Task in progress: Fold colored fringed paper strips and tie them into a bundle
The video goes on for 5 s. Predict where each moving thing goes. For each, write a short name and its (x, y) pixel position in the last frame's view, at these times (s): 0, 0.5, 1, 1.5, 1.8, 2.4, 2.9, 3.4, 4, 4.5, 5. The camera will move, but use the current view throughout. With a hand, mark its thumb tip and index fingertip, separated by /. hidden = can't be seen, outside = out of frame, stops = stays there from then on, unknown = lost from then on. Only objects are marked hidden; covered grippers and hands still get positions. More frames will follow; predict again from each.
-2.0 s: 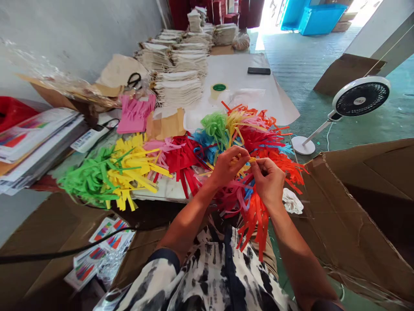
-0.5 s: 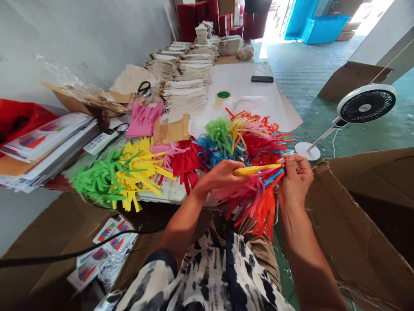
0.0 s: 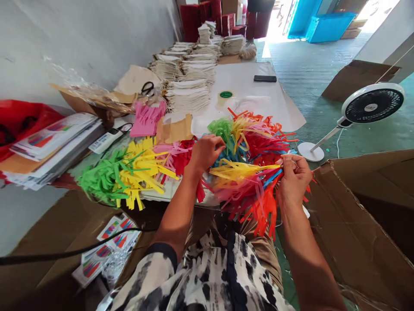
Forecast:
multicolored paper tassel bundle: (252, 192) (253, 191) (251, 193) (252, 193) (252, 194) (250, 195) (249, 199) stops
green paper tassel: (221, 130) (224, 127) (222, 127) (223, 130) (225, 135) (226, 150) (236, 170) (238, 169) (243, 165) (244, 164) (240, 166)
left hand: (225, 147)/(223, 149) (229, 143)/(234, 142) (222, 142)/(229, 143) (226, 153)/(231, 151) (223, 123)/(222, 123) (242, 138)/(241, 132) (262, 162)/(255, 162) (257, 163)/(252, 160) (257, 163)/(251, 161) (255, 163)/(249, 161) (252, 166)/(247, 164)
right hand: (285, 155)/(284, 158) (282, 155)/(280, 158) (280, 155)/(279, 157) (280, 156)/(279, 158) (281, 158)/(280, 160) (272, 157)/(269, 160) (259, 159)/(258, 158) (258, 159)/(258, 158) (254, 160)/(255, 159) (253, 161)/(253, 159) (251, 163)/(250, 161)

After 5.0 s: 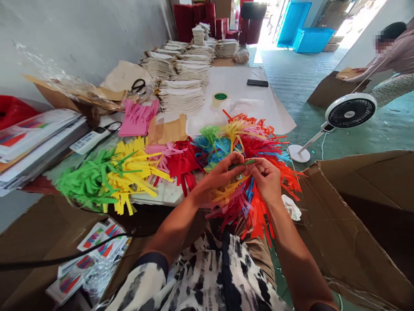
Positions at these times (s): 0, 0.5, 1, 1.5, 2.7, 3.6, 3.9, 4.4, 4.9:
green paper tassel: (239, 167) (233, 172) (232, 172) (232, 174) (232, 177) (233, 178) (232, 180) (231, 170) (222, 168)
left hand: (249, 167)/(243, 165) (245, 161)/(241, 163) (243, 155)/(238, 163) (244, 157)/(239, 163) (247, 162)/(237, 170) (248, 167)/(243, 164) (248, 166)/(245, 166) (240, 176)/(235, 175) (203, 172)/(203, 172)
right hand: (248, 164)/(246, 162) (248, 163)/(250, 154) (244, 166)/(253, 145) (243, 168)/(251, 147) (244, 170)/(250, 149) (245, 170)/(249, 164) (243, 171)/(244, 170) (260, 164)/(258, 167) (270, 163)/(265, 168)

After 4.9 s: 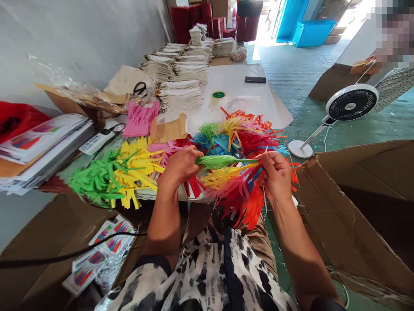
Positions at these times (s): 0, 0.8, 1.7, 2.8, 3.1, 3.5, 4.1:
multicolored paper tassel bundle: (241, 187) (237, 185) (237, 200) (242, 197) (242, 197) (240, 195) (239, 193)
green paper tassel: (219, 162) (215, 168) (216, 173) (216, 176) (219, 178) stops
orange-red paper tassel: hidden hidden (268, 165) (255, 160) (253, 162) (250, 164) (248, 164)
left hand: (201, 167)/(201, 167) (248, 190)/(245, 182) (258, 171)/(257, 167) (265, 149)/(261, 146) (265, 150)/(261, 150) (256, 154)/(254, 153) (251, 163)/(253, 157)
right hand: (262, 154)/(259, 159) (257, 157)/(254, 162) (251, 188)/(247, 192) (253, 164)/(254, 171) (251, 166)/(254, 174) (255, 167)/(256, 173) (255, 166)/(256, 170)

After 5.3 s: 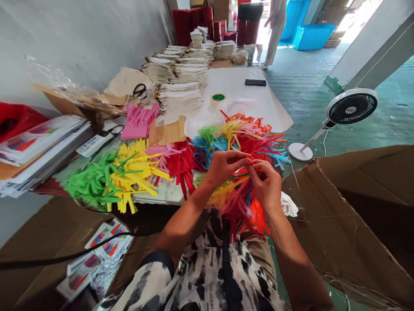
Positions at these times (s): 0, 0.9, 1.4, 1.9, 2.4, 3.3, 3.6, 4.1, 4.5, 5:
green paper tassel: (206, 181) (203, 181) (203, 183) (202, 183) (215, 185) (216, 186) (216, 186) (211, 184) (220, 189) (223, 187)
orange-red paper tassel: (247, 169) (245, 170) (243, 169) (241, 168) (239, 165) (238, 169) (239, 171) (248, 174) (243, 179) (241, 177)
left hand: (253, 162)/(250, 159) (251, 162)/(249, 160) (244, 160)/(245, 161) (244, 159)/(244, 159) (240, 153)/(237, 153) (244, 161)/(239, 168) (247, 165)/(244, 163) (251, 169)/(251, 169) (245, 167)/(243, 170) (248, 160)/(251, 159)
right hand: (248, 166)/(247, 171) (245, 166)/(245, 172) (244, 168)/(239, 171) (243, 166)/(240, 169) (246, 165)/(246, 168) (242, 167)/(244, 171) (242, 168)/(245, 173) (245, 173)/(248, 173) (258, 176)/(256, 179) (250, 179)/(248, 182)

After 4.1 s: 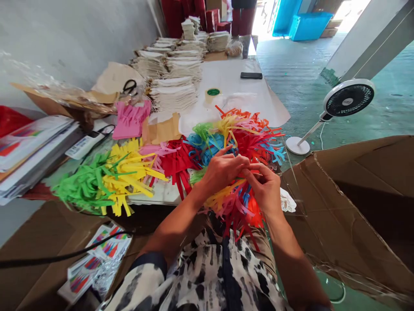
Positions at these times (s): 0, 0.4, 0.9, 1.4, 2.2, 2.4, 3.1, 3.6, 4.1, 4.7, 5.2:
multicolored paper tassel bundle: (235, 202) (236, 202) (234, 201) (234, 200) (234, 201) (234, 201) (237, 192) (238, 197) (240, 198) stops
green paper tassel: (207, 183) (217, 188) (219, 186) (220, 185) (222, 186) (221, 186) (217, 176) (217, 180) (217, 184) (217, 182) (219, 181)
blue paper tassel: hidden hidden hidden (270, 150) (270, 149) (270, 150) (252, 155) (249, 159) (247, 159) (245, 157) (247, 160)
left hand: (247, 166)/(248, 166) (242, 164)/(240, 167) (245, 156)/(248, 156) (252, 148)/(247, 144) (250, 150)/(250, 149) (250, 150)/(249, 150) (255, 149)/(257, 151) (262, 155)/(258, 154) (253, 149)/(253, 151) (254, 153)/(249, 147) (249, 157)/(249, 153)
right hand: (242, 171)/(245, 171) (255, 173)/(253, 176) (247, 177)/(245, 179) (244, 176)/(241, 180) (243, 177)/(241, 181) (243, 178)/(241, 182) (258, 159)/(255, 159) (251, 162)/(250, 164) (246, 165)/(249, 166) (251, 158)/(250, 161) (252, 159)/(251, 163)

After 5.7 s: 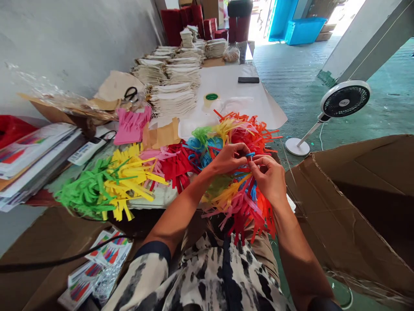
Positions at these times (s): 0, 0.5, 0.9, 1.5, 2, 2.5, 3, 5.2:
left hand: (248, 160)/(248, 159) (250, 162)/(247, 160) (249, 165)/(249, 156) (254, 160)/(251, 161) (253, 155)/(252, 155) (237, 163)/(233, 169) (234, 161)/(232, 158) (244, 171)/(241, 156)
right hand: (250, 162)/(249, 166) (250, 163)/(250, 168) (249, 163)/(249, 169) (251, 164)/(251, 167) (250, 162)/(251, 163) (262, 162)/(258, 167) (257, 164)/(254, 171) unknown

